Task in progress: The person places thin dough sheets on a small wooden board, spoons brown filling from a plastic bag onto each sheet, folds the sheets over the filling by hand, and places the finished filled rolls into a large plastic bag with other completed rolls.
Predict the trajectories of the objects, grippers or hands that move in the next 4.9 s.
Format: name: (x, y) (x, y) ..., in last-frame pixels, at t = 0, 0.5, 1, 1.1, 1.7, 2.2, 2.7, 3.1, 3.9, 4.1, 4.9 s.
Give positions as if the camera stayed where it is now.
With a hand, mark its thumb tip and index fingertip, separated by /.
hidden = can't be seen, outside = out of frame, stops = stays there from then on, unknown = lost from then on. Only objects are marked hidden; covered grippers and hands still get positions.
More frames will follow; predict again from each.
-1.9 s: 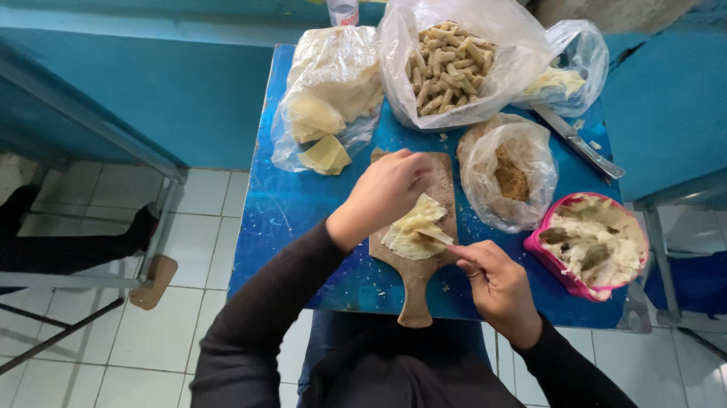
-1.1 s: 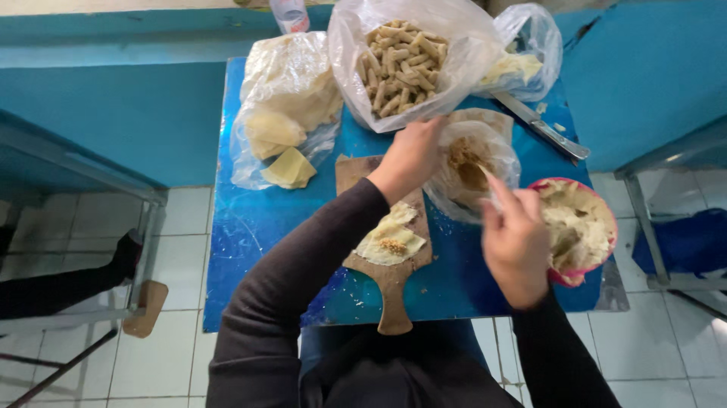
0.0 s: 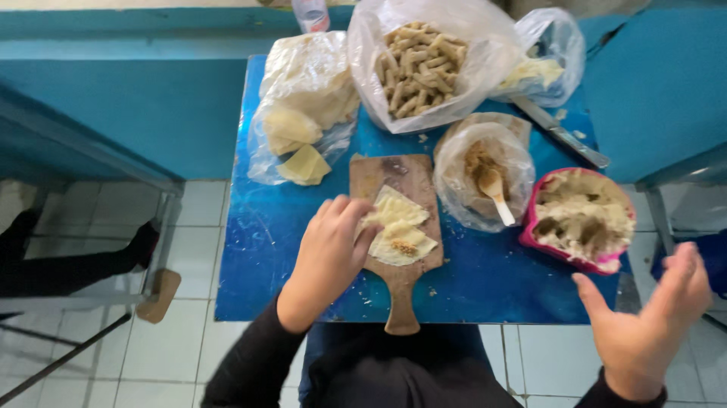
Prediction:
thin dough sheet: (402, 244) (404, 244) (405, 246) (406, 247) (405, 247) (406, 243) (404, 235) (401, 235) (400, 239) (401, 237) (388, 230)
left hand: (380, 227)/(373, 211) (385, 253)/(379, 249) (392, 251)/(386, 249) (396, 250)/(394, 245) (399, 260)/(403, 244) (405, 265)/(400, 251) (396, 244)/(390, 237) (392, 252)/(397, 243) (389, 259)/(395, 249) (390, 251)/(394, 244) (383, 253)/(380, 225)
right hand: (584, 281)/(684, 252) (433, 246)/(441, 242) (423, 249)/(427, 231) (419, 251)/(424, 230) (414, 251)/(414, 227) (419, 248)/(417, 243) (412, 239)/(420, 232) (414, 244)/(409, 237) (410, 248)/(410, 242) (411, 241)/(408, 235) (418, 241)/(398, 223)

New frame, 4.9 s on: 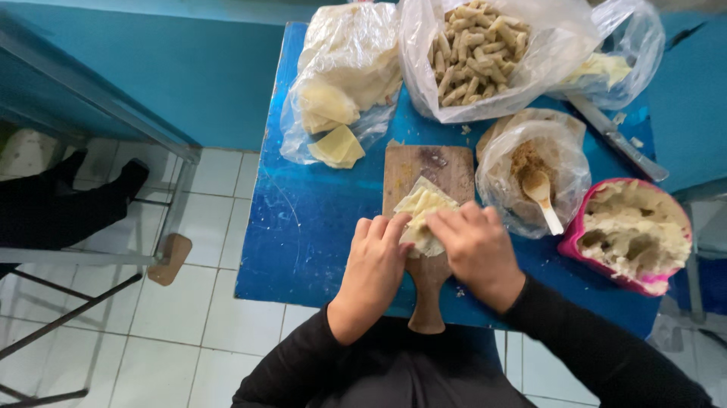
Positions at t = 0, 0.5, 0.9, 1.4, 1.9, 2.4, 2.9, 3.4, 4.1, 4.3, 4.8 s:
small plastic spoon: (543, 201) (543, 201) (543, 201) (549, 182) (568, 190) (468, 240) (451, 234) (548, 183) (550, 191) stops
thin dough sheet: (419, 223) (449, 220) hidden hidden hidden hidden hidden hidden hidden hidden hidden
left hand: (408, 245)/(409, 216) (438, 244)/(443, 217) (458, 133)/(483, 112) (462, 281)/(451, 197) (442, 300)/(413, 221) (405, 244)/(394, 240) (413, 243)/(408, 233) (426, 242)/(420, 223) (421, 249)/(422, 224) stops
right hand: (446, 237)/(428, 216) (461, 230)/(459, 222) (540, 252)/(560, 205) (551, 178)/(555, 177) (593, 192)/(586, 190) (498, 247)/(489, 241) (485, 250)/(478, 243) (569, 196)/(573, 185) (449, 262)/(458, 249) (503, 270)/(500, 275) (631, 306)/(567, 314)

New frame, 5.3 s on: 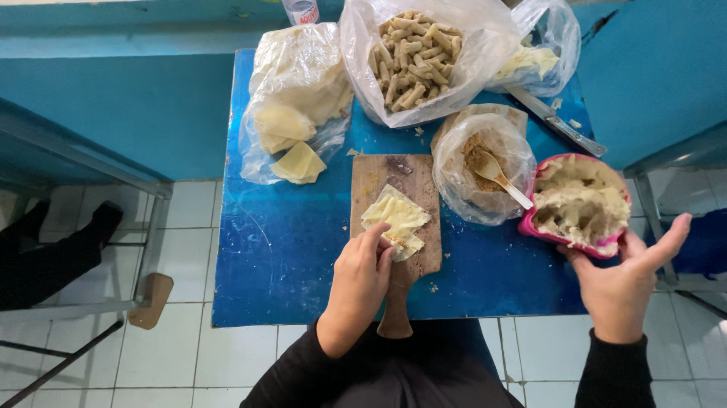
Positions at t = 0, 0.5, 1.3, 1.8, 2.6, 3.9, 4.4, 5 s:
pink container of pale paste: (578, 205) (567, 185) stops
thin dough sheet: (403, 240) (404, 243) (405, 248) (402, 242) (397, 232) (398, 228) (392, 218) (537, 180)
left hand: (391, 250)/(387, 225) (391, 252)/(388, 227) (393, 258)/(398, 235) (387, 268)/(393, 251) (387, 240)/(392, 236) (381, 244)/(388, 233) (379, 227)/(380, 211) (385, 231)/(382, 213)
right hand: (565, 244)/(685, 221) (480, 255)/(485, 244) (418, 249)/(416, 240) (408, 248)/(406, 241) (409, 240)/(402, 234) (409, 236)/(399, 226) (410, 231)/(397, 218) (513, 154)/(507, 134)

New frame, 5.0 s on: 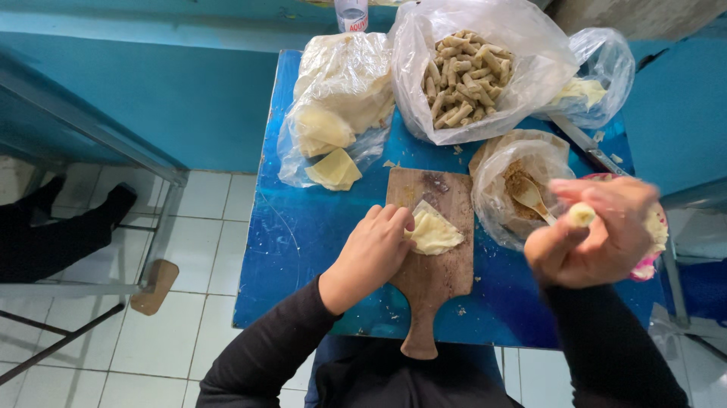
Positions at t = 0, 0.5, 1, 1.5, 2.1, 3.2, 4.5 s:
small plastic spoon: (536, 204) (536, 204) (538, 207) (541, 196) (520, 233) (461, 236) (459, 237)
left hand: (410, 245)/(409, 227) (409, 243)/(406, 234) (408, 240)/(399, 230) (414, 249)/(401, 200) (413, 291)/(403, 222) (413, 236)/(407, 234) (417, 235)/(410, 215)
right hand: (564, 186)/(560, 165) (531, 237)/(553, 202) (538, 234)/(554, 214) (548, 203)/(552, 195) (547, 253)/(551, 238) (486, 250)/(484, 238) (490, 254)/(488, 241)

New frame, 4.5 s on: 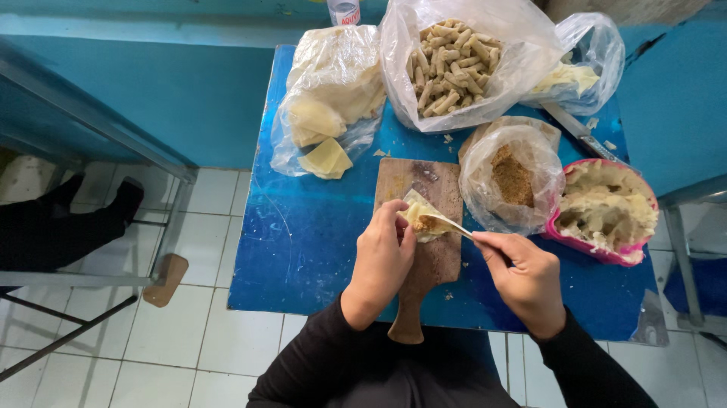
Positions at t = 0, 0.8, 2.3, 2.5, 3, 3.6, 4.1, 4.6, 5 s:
small plastic spoon: (445, 223) (531, 203) stops
left hand: (411, 226)/(404, 206) (416, 222)/(416, 203) (419, 229)/(421, 226) (419, 230)/(420, 226) (417, 240)/(420, 227) (409, 220)/(406, 211) (408, 221)/(411, 220) (411, 218)/(412, 213) (407, 215)/(407, 208)
right hand: (483, 243)/(481, 230) (489, 223)/(491, 212) (444, 227)/(445, 211) (454, 234)/(441, 220) (434, 227)/(432, 222) (428, 217)/(435, 212) (428, 218)/(427, 215) (429, 216)/(426, 214) (428, 214)/(424, 208)

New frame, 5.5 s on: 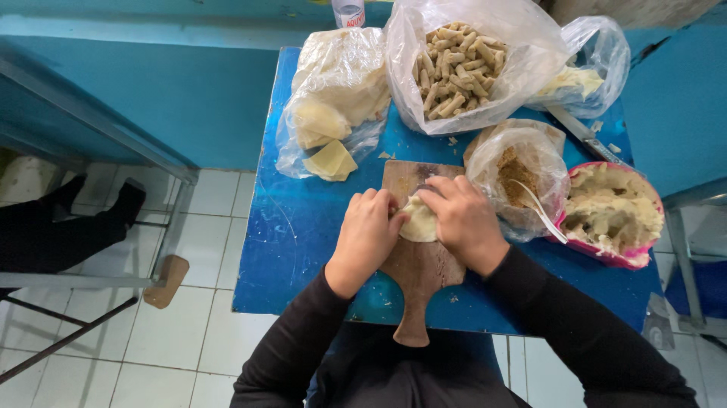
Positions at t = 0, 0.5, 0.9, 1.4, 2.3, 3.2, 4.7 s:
small plastic spoon: (538, 207) (538, 207) (538, 205) (538, 204) (559, 199) (454, 249) (545, 202)
thin dough sheet: (413, 202) (489, 153) hidden hidden hidden hidden hidden
thin dough sheet: (419, 224) (419, 224) (426, 219) (455, 219) (478, 230) (425, 251) (430, 252)
left hand: (403, 217)/(394, 208) (406, 217)/(402, 215) (413, 210)/(412, 192) (444, 220)/(445, 200) (455, 220)/(452, 193) (405, 262)/(389, 261) (414, 262)/(405, 242)
right hand: (433, 208)/(421, 196) (483, 160)/(502, 147) (499, 149)/(523, 126) (547, 239)/(553, 210) (580, 205)/(576, 197) (484, 270)/(479, 256) (523, 224)/(532, 199)

